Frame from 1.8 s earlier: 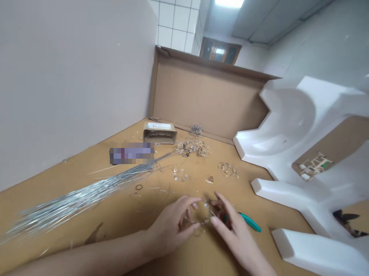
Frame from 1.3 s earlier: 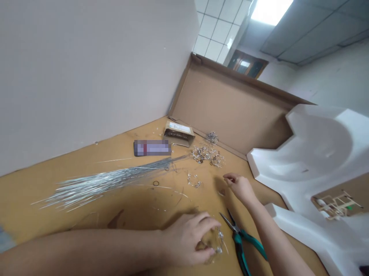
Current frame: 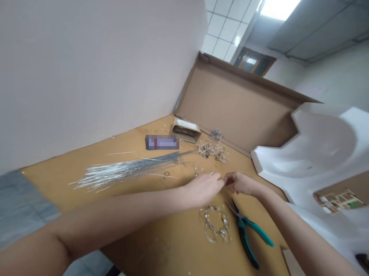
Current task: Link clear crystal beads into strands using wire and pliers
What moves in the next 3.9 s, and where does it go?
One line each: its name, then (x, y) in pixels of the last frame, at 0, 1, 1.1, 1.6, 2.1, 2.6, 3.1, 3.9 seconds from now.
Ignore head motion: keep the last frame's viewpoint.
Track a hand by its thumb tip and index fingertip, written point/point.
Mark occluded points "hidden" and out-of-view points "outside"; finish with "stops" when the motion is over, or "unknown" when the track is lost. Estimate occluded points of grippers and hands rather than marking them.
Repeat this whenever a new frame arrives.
green-handled needle-nose pliers: (244, 225) (244, 225) (244, 225) (244, 225) (244, 225) (241, 225) (241, 221) (276, 249)
small crystal bead with wire piece: (225, 182) (247, 223) (246, 223) (245, 226) (242, 222) (237, 217) (233, 230) (230, 230)
left hand: (216, 191)/(219, 191) (248, 221)/(242, 217) (248, 224)/(240, 221) (247, 223)/(240, 221) (243, 226)/(234, 221) (243, 220)/(234, 219) (238, 234)/(235, 227) (243, 223)/(233, 230)
right hand: (229, 190)/(224, 189) (250, 227)/(248, 229) (250, 231)/(249, 234) (250, 232)/(248, 236) (246, 225)/(244, 227) (247, 234)/(246, 225) (252, 249)/(249, 227) (295, 264)/(286, 243)

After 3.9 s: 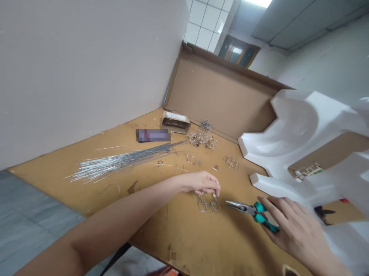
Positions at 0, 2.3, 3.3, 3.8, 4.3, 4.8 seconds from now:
green-handled needle-nose pliers: (257, 212) hidden (252, 211) (252, 219) (250, 222) (242, 211)
left hand: (224, 189)/(217, 196) (215, 196)/(211, 200) (221, 197)/(212, 200) (219, 196)/(212, 198) (219, 190)/(212, 195) (219, 187)/(211, 193)

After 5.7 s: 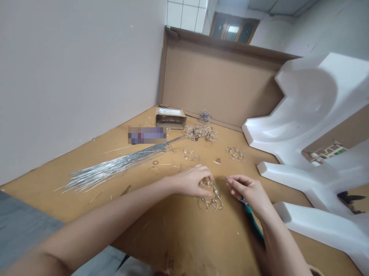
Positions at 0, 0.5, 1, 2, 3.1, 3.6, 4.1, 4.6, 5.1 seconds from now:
looped wire ring with crystal beads: (210, 195) (209, 201) (207, 201) (207, 203) (208, 203) (211, 205) stops
small crystal bead with wire piece: (227, 179) (218, 194) (217, 192) (220, 190) (214, 191) (216, 189) stops
left hand: (213, 195)/(214, 182) (211, 183)/(209, 188) (211, 181)/(206, 187) (212, 185)/(210, 190) (212, 181)/(212, 187) (214, 186)/(221, 186) (212, 189)/(217, 190) (211, 192)/(215, 193) (211, 188)/(214, 190)
right hand: (227, 179)/(226, 182) (221, 194)/(218, 198) (221, 191)/(218, 193) (224, 190)/(221, 193) (219, 195)/(217, 196) (223, 196)/(218, 195) (223, 194)/(220, 187) (223, 194)/(218, 185) (223, 192)/(217, 191)

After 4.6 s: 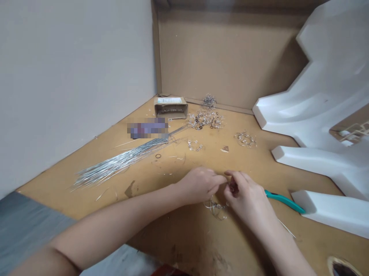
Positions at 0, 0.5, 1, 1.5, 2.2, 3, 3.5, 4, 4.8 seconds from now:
looped wire ring with crystal beads: (218, 202) (218, 200) (221, 199) (217, 197) (214, 192) (211, 197) (210, 204) stops
green-handled needle-nose pliers: (271, 196) (271, 196) (271, 196) (271, 196) (271, 196) (260, 197) (266, 198) (270, 213) hidden
small crystal bead with wire piece: (223, 179) (222, 179) (225, 181) (224, 179) (223, 177) (218, 180) (218, 184) (219, 187) (218, 188)
left hand: (218, 184)/(223, 185) (217, 180)/(221, 182) (220, 178)/(217, 180) (218, 171)/(216, 175) (218, 167)/(215, 171) (219, 170)/(217, 173) (219, 167)/(215, 171) (220, 172)/(217, 174) (221, 173)/(217, 175)
right hand: (231, 186)/(226, 176) (231, 184)/(224, 183) (234, 184)/(229, 184) (231, 184)/(228, 186) (230, 184)/(226, 186) (248, 197)/(247, 183) (279, 210)/(274, 202) (290, 232)/(270, 215) unknown

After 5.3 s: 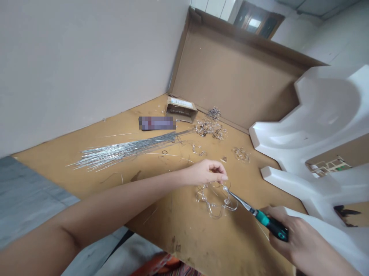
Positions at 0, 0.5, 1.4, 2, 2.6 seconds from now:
looped wire ring with crystal beads: (216, 199) (226, 193) (226, 198) (228, 201) (226, 206)
green-handled needle-nose pliers: hidden hidden (274, 226) (267, 220) (266, 221)
small crystal bead with wire piece: (225, 189) (239, 187) hidden hidden hidden
left hand: (227, 178)/(224, 179) (226, 180)/(226, 176) (225, 187)/(228, 186) (227, 190)/(231, 189) (230, 183)/(228, 191)

